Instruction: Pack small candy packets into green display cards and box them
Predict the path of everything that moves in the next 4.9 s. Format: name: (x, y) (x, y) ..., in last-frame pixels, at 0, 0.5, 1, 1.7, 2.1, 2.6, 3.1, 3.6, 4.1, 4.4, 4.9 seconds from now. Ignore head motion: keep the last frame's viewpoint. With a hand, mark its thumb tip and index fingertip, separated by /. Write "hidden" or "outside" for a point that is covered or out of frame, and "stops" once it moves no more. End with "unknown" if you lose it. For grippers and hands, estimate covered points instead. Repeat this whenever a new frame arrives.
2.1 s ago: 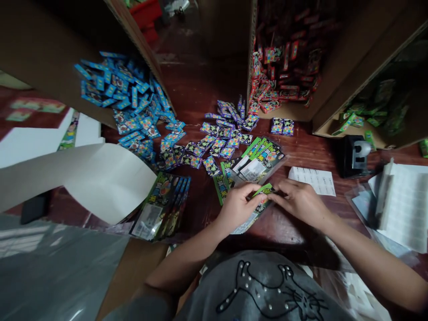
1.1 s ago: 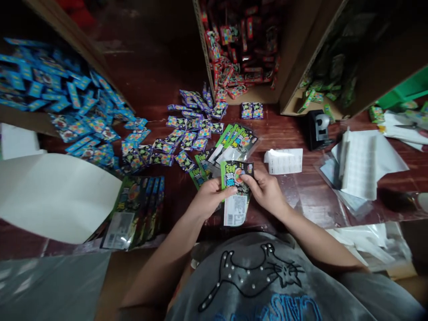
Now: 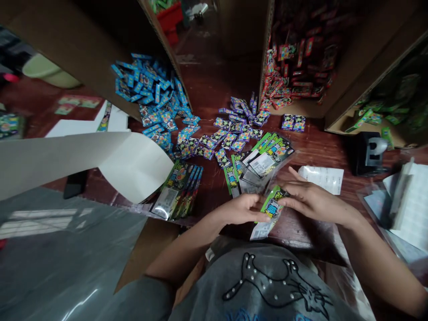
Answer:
green display card in clear sleeve: (269, 212) (269, 189) (257, 186) stops
blue candy packet: hidden hidden hidden (201, 110) (282, 182) (295, 203) (299, 203) stops
purple candy packet: hidden hidden hidden (216, 132) (307, 216) (312, 212) stops
red candy packet: hidden hidden hidden hidden hidden hidden hidden hidden (280, 90) (308, 104) (336, 217)
green candy packet: hidden hidden hidden hidden hidden hidden hidden hidden (356, 114) (397, 150) (356, 222)
left hand: (272, 223)/(273, 210) (272, 192)/(268, 187) (226, 154)/(224, 142) (208, 117)/(203, 99) (288, 176)/(291, 169) (293, 213)/(303, 189) (298, 185)/(311, 168) (299, 135)/(305, 107) (285, 109)/(284, 91) (310, 112)/(313, 96) (330, 232)/(349, 204)
right hand: (280, 204)/(276, 203) (277, 178)/(273, 182) (266, 197)/(267, 192) (209, 140)/(213, 128) (304, 194)/(312, 200) (312, 228)/(323, 194) (346, 206)/(356, 170) (339, 132)/(352, 103) (348, 126)/(358, 95) (395, 162)/(398, 148) (346, 242)/(382, 207)

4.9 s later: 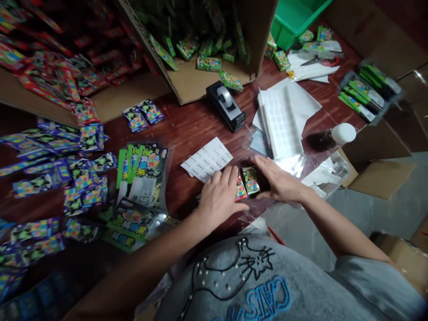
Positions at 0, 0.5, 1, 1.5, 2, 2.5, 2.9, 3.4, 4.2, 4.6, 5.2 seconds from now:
green display card in clear sleeve: (142, 220) (142, 220) (156, 233) (179, 238) (190, 228) (199, 222) (206, 216) (208, 217) (205, 215) (210, 212) (214, 204)
blue candy packet: (203, 204) (203, 204) (203, 204) (206, 202) (212, 215) hidden hidden hidden hidden hidden hidden
purple candy packet: (221, 199) (221, 199) (222, 200) (222, 195) (225, 208) hidden hidden hidden hidden hidden hidden
red candy packet: (239, 185) (238, 187) hidden hidden hidden (226, 207) (233, 203) (232, 201) (230, 201) (232, 201) hidden
green candy packet: (251, 180) (250, 186) (248, 186) (247, 186) (247, 186) (247, 189) (247, 192) (247, 195) (245, 199) (248, 190) (219, 178)
left hand: (244, 200)/(240, 168) (236, 199)/(235, 167) (139, 247)/(171, 224) (189, 243)/(176, 221) (201, 235)/(191, 209) (210, 230)/(200, 203) (216, 226)/(206, 199) (215, 228)/(207, 200) (215, 225)/(205, 198) (218, 223)/(211, 196) (226, 205)/(197, 181)
right hand: (256, 199)/(254, 157) (252, 205)/(244, 166) (232, 221)/(212, 195) (217, 213)/(204, 198) (229, 229)/(208, 198) (235, 223)/(213, 195) (236, 214)/(219, 197) (242, 208)/(223, 192) (240, 211)/(225, 191) (258, 199)/(237, 178) (237, 194)/(227, 172)

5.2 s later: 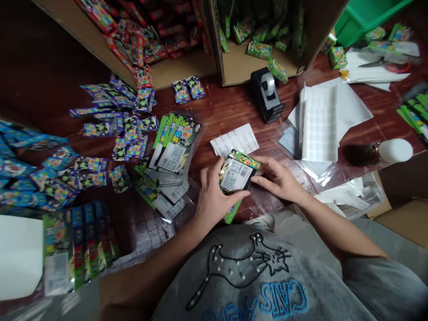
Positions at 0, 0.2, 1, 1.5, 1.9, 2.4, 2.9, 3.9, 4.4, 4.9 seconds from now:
green display card in clear sleeve: (234, 183) (234, 193) (226, 193) (221, 195) (220, 194) (227, 191) (226, 187) (220, 199) (215, 194) (216, 206)
green candy packet: (243, 160) (236, 165) hidden hidden hidden hidden hidden hidden hidden hidden
left hand: (242, 190)/(221, 159) (236, 182)/(222, 157) (213, 170)/(216, 166) (213, 171)/(216, 170) (215, 170)/(216, 172) (226, 169)/(225, 169) (225, 164)/(224, 165) (218, 177)/(208, 169) (205, 198)/(198, 191) (203, 185)/(204, 185)
right hand: (257, 181)/(252, 157) (251, 175)/(242, 165) (242, 171)/(243, 159) (234, 175)/(229, 165) (228, 169)/(231, 170) (230, 135)/(220, 127) (227, 138)/(231, 142) (236, 178)/(234, 141) (231, 173)/(249, 140) (230, 185)/(240, 155)

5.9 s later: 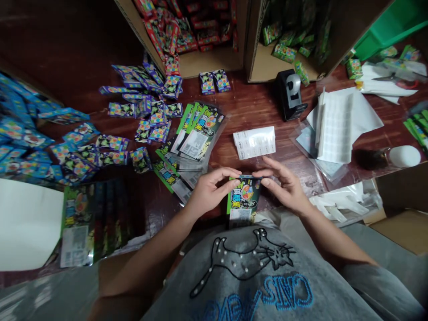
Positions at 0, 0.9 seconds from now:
green display card in clear sleeve: (243, 202) (172, 204)
left hand: (238, 183)/(238, 180) (159, 218)/(143, 194)
right hand: (265, 181)/(262, 161) (170, 168)/(176, 163)

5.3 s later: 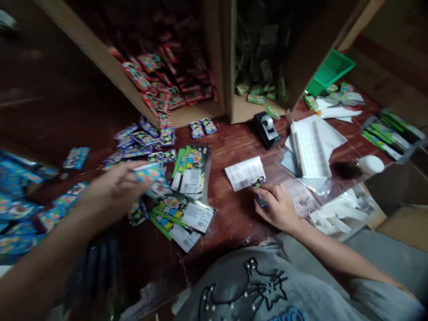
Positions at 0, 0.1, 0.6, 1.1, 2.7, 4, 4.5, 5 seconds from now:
blue candy packet: hidden (232, 210) (256, 209) (253, 206) (246, 202) stops
purple candy packet: (259, 194) (271, 206) (268, 206) (267, 202) (260, 195) stops
red candy packet: hidden hidden hidden hidden hidden (297, 202) (290, 204) (303, 190)
red candy packet: hidden hidden hidden hidden hidden (281, 181) (273, 172) (273, 172)
green candy packet: hidden hidden hidden hidden (278, 131) (305, 198) (301, 207) (311, 199)
right hand: (254, 200)/(249, 187) (266, 219)/(269, 194) (270, 219)/(261, 188) (269, 217)/(261, 188) (276, 136)/(272, 125) (297, 208)/(300, 181) (298, 218)/(297, 191) (311, 214)/(313, 182)

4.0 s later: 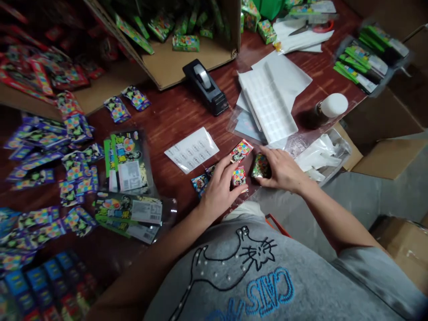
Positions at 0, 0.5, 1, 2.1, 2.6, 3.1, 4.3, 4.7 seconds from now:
blue candy packet: (200, 184) (200, 184) (200, 184) (200, 184) (192, 187) (194, 204) hidden hidden
purple candy packet: (211, 173) (211, 173) (211, 173) (211, 173) (203, 186) (202, 198) (201, 198) hidden
red candy packet: (239, 177) (238, 179) (249, 161) hidden hidden (201, 173) (201, 173) (213, 177)
red candy packet: (241, 152) (233, 144) stops
green candy packet: (261, 167) (256, 177) (266, 167) (237, 165) (237, 165) (237, 165) (237, 165) hidden
green display card in clear sleeve: (132, 209) (132, 209) (132, 209) (161, 219) (169, 224) (178, 217) (185, 207) (185, 202)
left hand: (245, 185)/(241, 164) (246, 184)/(234, 161) (252, 166)/(249, 149) (172, 230)/(160, 201) (188, 231)/(170, 207) (194, 225)/(178, 200) (201, 214)/(183, 192) (202, 210)/(184, 188)
right hand: (255, 178)/(256, 148) (256, 189)/(254, 160) (272, 180)/(265, 148) (216, 202)/(204, 163) (199, 201)/(190, 181) (212, 222)/(187, 187) (209, 217)/(186, 192) (226, 188)/(207, 163)

